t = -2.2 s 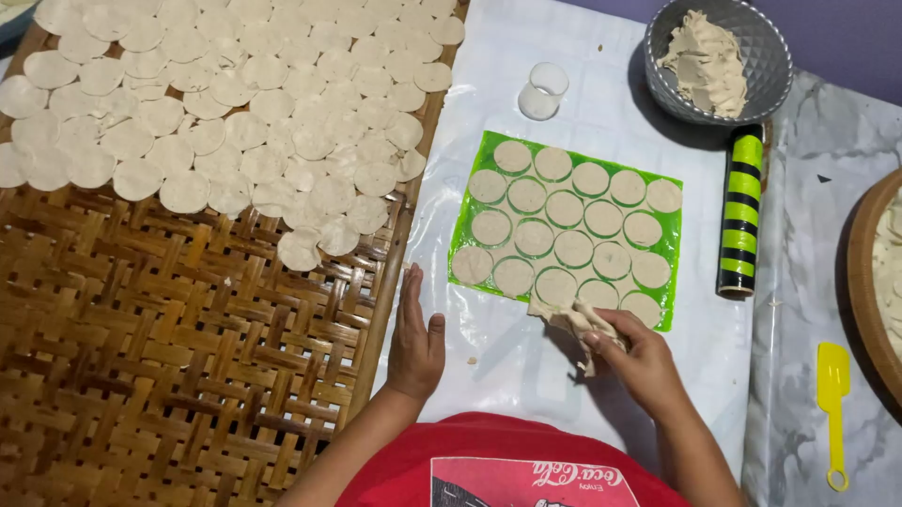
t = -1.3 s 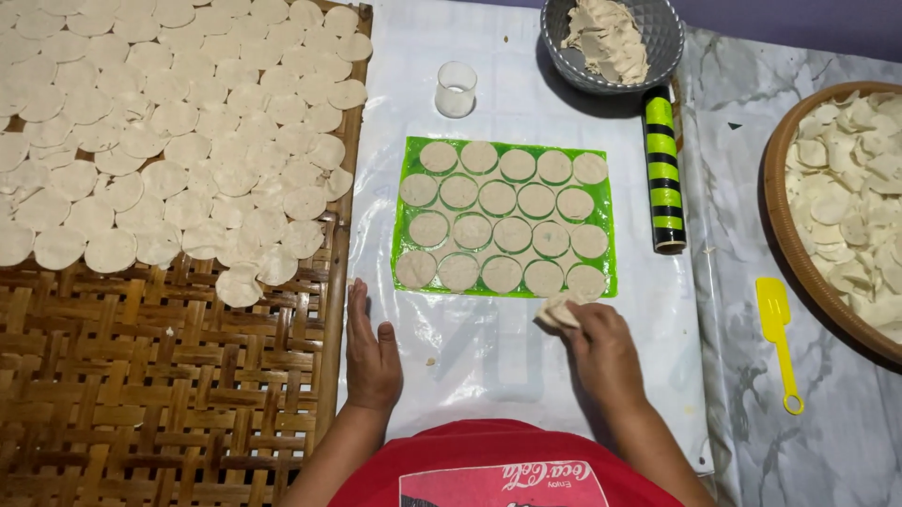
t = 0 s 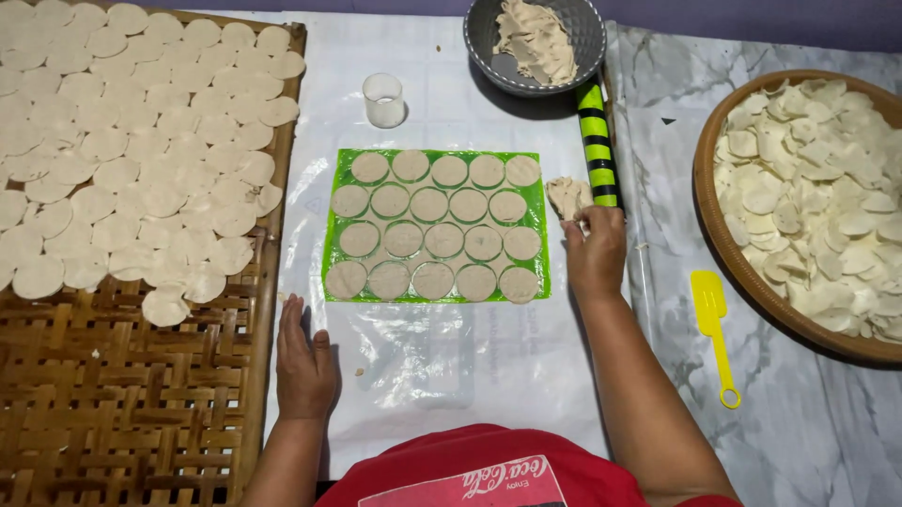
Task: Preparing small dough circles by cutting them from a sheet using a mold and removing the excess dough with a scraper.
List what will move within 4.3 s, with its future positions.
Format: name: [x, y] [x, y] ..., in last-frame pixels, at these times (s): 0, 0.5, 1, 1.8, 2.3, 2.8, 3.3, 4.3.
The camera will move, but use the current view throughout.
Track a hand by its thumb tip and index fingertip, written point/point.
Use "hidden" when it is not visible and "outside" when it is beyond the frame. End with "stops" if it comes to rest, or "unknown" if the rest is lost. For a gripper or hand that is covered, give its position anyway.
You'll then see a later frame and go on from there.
yellow plastic spatula: [715, 324] [714, 320] [579, 325] [568, 320] [561, 314] [550, 301] [480, 334] [495, 320]
dough circle: [519, 284] [519, 284] [519, 284] [519, 284] [519, 284] [504, 275] [426, 321] [156, 301]
left hand: [322, 327]/[298, 299] [314, 323]/[289, 297] [391, 334]/[360, 298] [386, 333]/[359, 299] [379, 332]/[353, 301] [351, 322]/[338, 295] [401, 301]/[424, 302] [149, 310]/[140, 299]
right hand: [563, 227]/[580, 207] [710, 358]/[739, 341] [596, 349]/[589, 324] [577, 344]/[571, 323] [569, 336]/[561, 318] [561, 324]/[552, 302] [510, 350]/[487, 328] [523, 344]/[521, 326]

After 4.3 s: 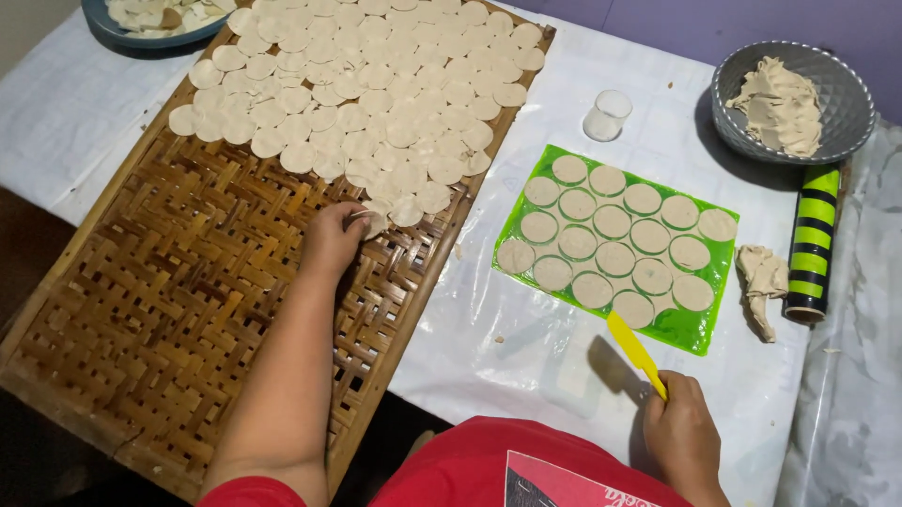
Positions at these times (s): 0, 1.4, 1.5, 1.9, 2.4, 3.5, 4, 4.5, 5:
yellow plastic spatula: [641, 358] [662, 360] [659, 361] [658, 360] [706, 367] [725, 338] [685, 323] [619, 333] [627, 334]
dough circle: [372, 217] [357, 197] [357, 196] [350, 197] stops
dough circle: [692, 293] [692, 293] [692, 293] [692, 293] [692, 293] [690, 297] [637, 289] [540, 288] [432, 236]
left hand: [366, 222]/[362, 211] [363, 199]/[361, 191] [356, 194]/[353, 187] [348, 200]/[340, 178] [338, 193]/[317, 177] [537, 332]/[539, 303] [559, 273]/[597, 299] [543, 288]/[544, 286] [423, 228]/[421, 221]
right hand: [658, 394]/[662, 376] [671, 391]/[676, 377] [671, 391]/[676, 376] [670, 394]/[676, 378] [696, 395]/[728, 375] [722, 365]/[719, 342] [695, 354]/[691, 321] [632, 372]/[618, 335] [641, 374]/[627, 340]

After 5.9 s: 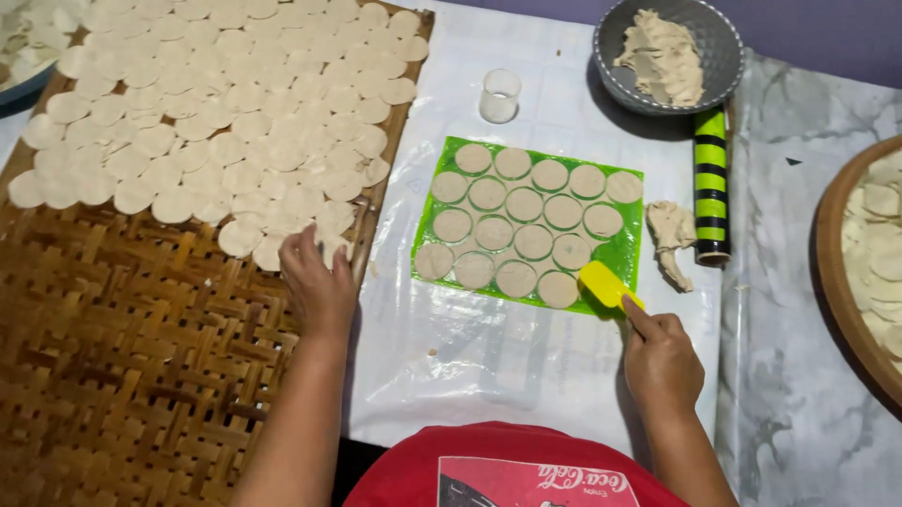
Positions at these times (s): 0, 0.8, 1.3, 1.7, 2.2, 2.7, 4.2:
yellow plastic spatula: [620, 294] [648, 257] [633, 241] [524, 304] [527, 308] [534, 314] [652, 227]
dough circle: [603, 220] [603, 220] [599, 207] [463, 287] [353, 290] [305, 268] [302, 270]
left hand: [338, 249]/[306, 227] [451, 307]/[441, 278] [432, 293]/[426, 271] [423, 268]/[452, 274] [352, 291]/[355, 284] [293, 262]/[290, 259] [436, 306]/[430, 284]
right hand: [625, 326]/[619, 303] [653, 279]/[643, 264] [643, 273]/[632, 245] [550, 333]/[519, 302] [546, 341]/[524, 312] [560, 347]/[538, 317] [653, 240]/[651, 237]

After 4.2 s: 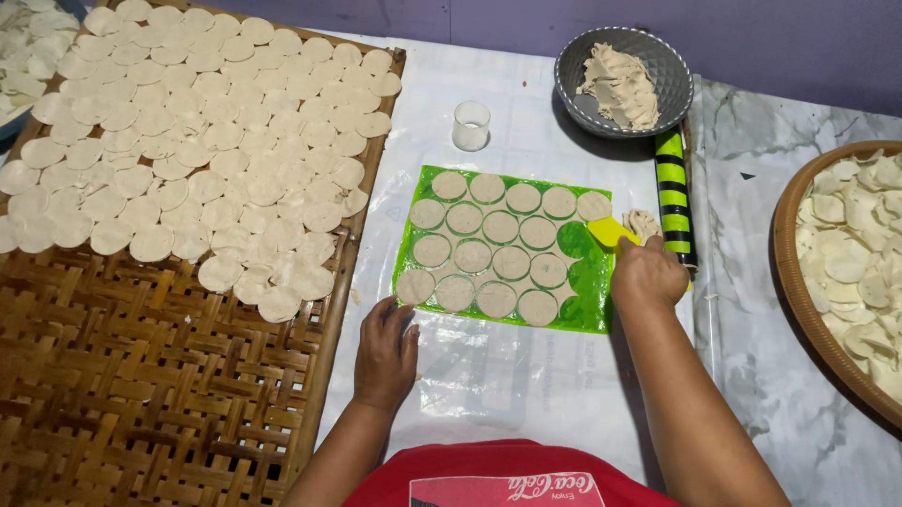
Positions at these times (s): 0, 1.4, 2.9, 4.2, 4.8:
yellow plastic spatula: [623, 241] [325, 387] [477, 304] [539, 232] [552, 210]
dough circle: [593, 206] [388, 324] [233, 303] stops
left hand: [415, 330]/[409, 308] [381, 319]/[382, 313] [339, 317]/[334, 288] [404, 330]/[405, 304] [404, 331]/[406, 305]
right hand: [624, 254]/[623, 250] [504, 359]/[477, 333] [616, 322]/[609, 301] [630, 297]/[636, 284] [623, 274]/[620, 250]

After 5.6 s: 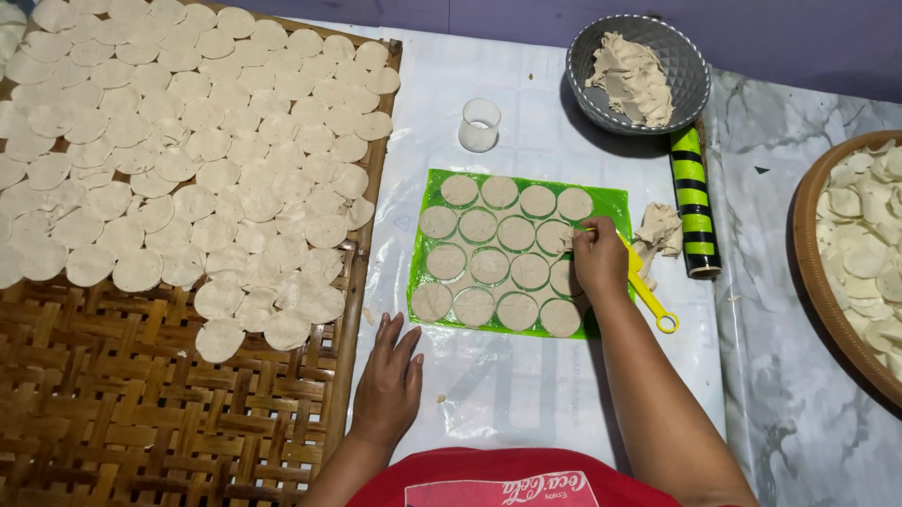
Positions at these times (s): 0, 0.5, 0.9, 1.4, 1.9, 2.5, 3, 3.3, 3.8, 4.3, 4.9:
small dough trimmings: [572, 239] [553, 242] [552, 258] [542, 222] [526, 248] [607, 276] [570, 267] [551, 252] [529, 214] [520, 214] [516, 212]
right hand: [575, 235]/[580, 229] [559, 232]/[559, 230] [547, 262]/[568, 250] [535, 224]/[548, 220] [527, 251]/[534, 245] [611, 276]/[610, 274] [570, 271]/[581, 265] [557, 248]/[562, 246] [537, 206]/[535, 201] [512, 215]/[531, 210] [512, 213]/[533, 206]

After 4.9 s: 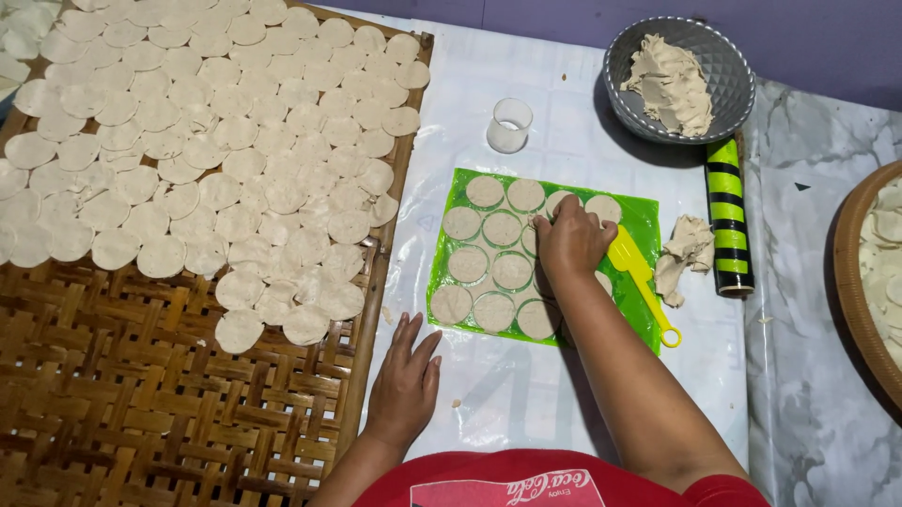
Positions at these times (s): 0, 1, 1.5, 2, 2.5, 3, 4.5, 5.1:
small dough trimmings: [540, 220] [522, 219] [493, 193] [479, 215] [494, 260] [473, 243] [656, 228] [656, 228]
right hand: [536, 220]/[558, 214] [523, 223]/[530, 215] [499, 194]/[504, 180] [478, 219]/[487, 209] [494, 276]/[496, 256] [472, 246]/[480, 230] [633, 294]/[642, 271] [632, 258]/[640, 256]

